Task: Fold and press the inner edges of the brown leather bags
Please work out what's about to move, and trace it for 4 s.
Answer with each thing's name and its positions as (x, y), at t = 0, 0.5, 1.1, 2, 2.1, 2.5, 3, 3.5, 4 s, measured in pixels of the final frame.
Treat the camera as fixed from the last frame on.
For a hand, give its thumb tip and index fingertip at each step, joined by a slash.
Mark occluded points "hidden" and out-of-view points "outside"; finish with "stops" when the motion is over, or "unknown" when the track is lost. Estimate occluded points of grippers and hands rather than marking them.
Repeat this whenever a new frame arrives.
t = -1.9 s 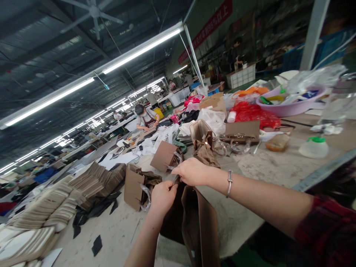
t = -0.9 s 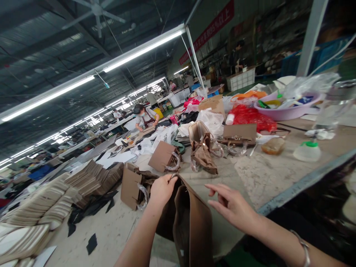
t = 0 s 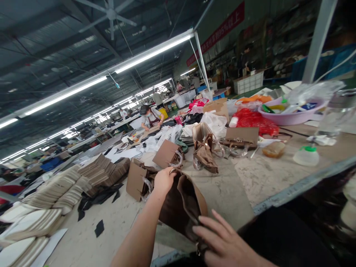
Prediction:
brown leather handbag: (182, 208) (202, 210) (200, 210) (200, 210) (199, 210) (200, 209) (199, 210) (199, 207) (200, 205)
left hand: (174, 174)/(176, 171) (171, 184)/(171, 185) (174, 186)/(171, 187) (173, 183)/(172, 188) (173, 182)/(173, 188) (173, 181)/(172, 189) (175, 181)/(170, 189) (172, 179)/(171, 184) (172, 179)/(169, 184)
right hand: (211, 250)/(205, 251) (196, 217)/(181, 204) (179, 181)/(180, 181) (176, 178)/(179, 178) (176, 177)/(179, 177) (177, 176)/(177, 174) (177, 176)/(177, 174) (181, 177)/(177, 170) (228, 195)/(225, 174)

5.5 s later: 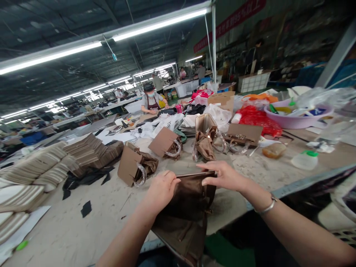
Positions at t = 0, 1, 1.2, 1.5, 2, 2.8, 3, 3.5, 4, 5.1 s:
brown leather handbag: (188, 209) (185, 208) (184, 209) (185, 205) (192, 204) (193, 206) (193, 206) (195, 216) (199, 213) (195, 214)
left hand: (178, 178)/(175, 184) (176, 176)/(174, 181) (176, 176)/(174, 181) (173, 186)/(171, 186) (175, 176)/(172, 180) (174, 176)/(171, 180) (174, 177)/(172, 178) (176, 184)/(178, 175) (177, 177)/(177, 179) (175, 181)/(173, 176)
right hand: (202, 182)/(196, 168) (187, 175)/(196, 177) (183, 179)/(191, 177) (185, 174)/(192, 176) (192, 180)/(199, 180) (181, 184)/(191, 182) (179, 181)/(186, 179) (190, 175)/(195, 178) (186, 181)/(187, 172) (184, 174)/(187, 175)

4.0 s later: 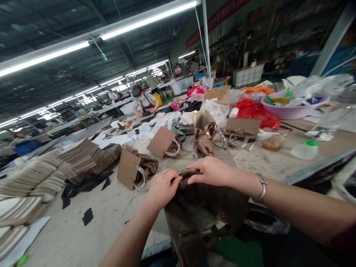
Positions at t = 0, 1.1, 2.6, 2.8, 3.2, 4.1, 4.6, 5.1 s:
brown leather handbag: (205, 214) (200, 215) (203, 213) (204, 214) (201, 216) (202, 218) (208, 234) (216, 221)
left hand: (179, 177)/(179, 180) (177, 182)/(174, 177) (172, 180)/(173, 182) (172, 179)/(172, 182) (173, 182)/(171, 178) (173, 184)/(172, 177) (180, 187)/(180, 187) (188, 197)/(184, 194)
right hand: (189, 181)/(189, 172) (186, 174)/(189, 175) (184, 178)/(180, 175) (182, 178)/(183, 176) (180, 175)/(183, 177) (185, 182)/(174, 174) (194, 209)/(185, 189) (195, 189)/(189, 187)

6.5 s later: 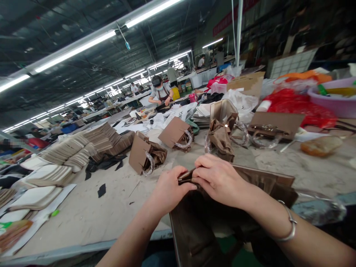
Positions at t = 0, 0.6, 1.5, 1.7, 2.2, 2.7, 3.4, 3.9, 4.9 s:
brown leather handbag: (222, 219) (224, 216) (222, 211) (221, 210) (220, 210) (219, 209) (221, 204) (223, 204) (223, 201)
left hand: (194, 184)/(190, 180) (188, 177)/(190, 185) (186, 175)/(187, 185) (186, 176)/(187, 185) (186, 175)/(189, 184) (188, 176)/(189, 183) (190, 174)/(188, 184) (191, 174)/(188, 185) (181, 173)/(181, 181)
right hand: (197, 177)/(197, 181) (194, 173)/(197, 178) (201, 173)/(199, 171) (205, 171)/(202, 166) (201, 169)/(199, 173) (200, 167)/(199, 171) (203, 170)/(195, 164) (204, 169)/(199, 171) (196, 165)/(197, 170)

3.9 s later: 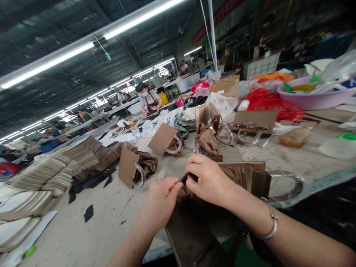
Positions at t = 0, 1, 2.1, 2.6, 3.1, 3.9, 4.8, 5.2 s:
brown leather handbag: (214, 211) (214, 207) (159, 235) (173, 241) (191, 249) (192, 214) (196, 213) (192, 208)
left hand: (180, 184)/(178, 196) (169, 183)/(171, 191) (117, 218)/(123, 213) unknown
right hand: (192, 176)/(187, 179) (184, 173)/(185, 178) (207, 211)/(204, 202) unknown

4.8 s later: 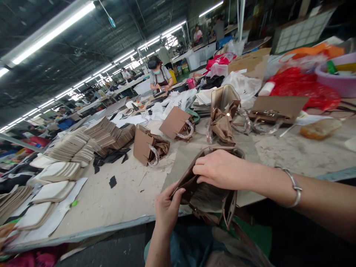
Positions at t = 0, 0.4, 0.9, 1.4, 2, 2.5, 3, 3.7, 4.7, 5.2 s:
brown leather handbag: (210, 190) (207, 185) (206, 186) (206, 186) (209, 187) (212, 187) (211, 187) (210, 186) (213, 185) (214, 182)
left hand: (182, 188)/(184, 181) (181, 186)/(182, 182) (181, 186)/(180, 183) (183, 186)/(184, 185) (190, 168)/(186, 175) (189, 168)/(184, 178) (189, 168)/(185, 178) (198, 167)/(194, 165) (198, 159)/(195, 163) (202, 152)/(198, 157)
right hand: (199, 179)/(199, 174) (201, 163)/(207, 163) (197, 159)/(202, 160) (198, 159)/(203, 161) (201, 156)/(203, 159) (207, 153)/(211, 155) (205, 152)/(208, 152) (203, 151)/(206, 151) (211, 147)/(212, 148) (222, 151)/(216, 142)

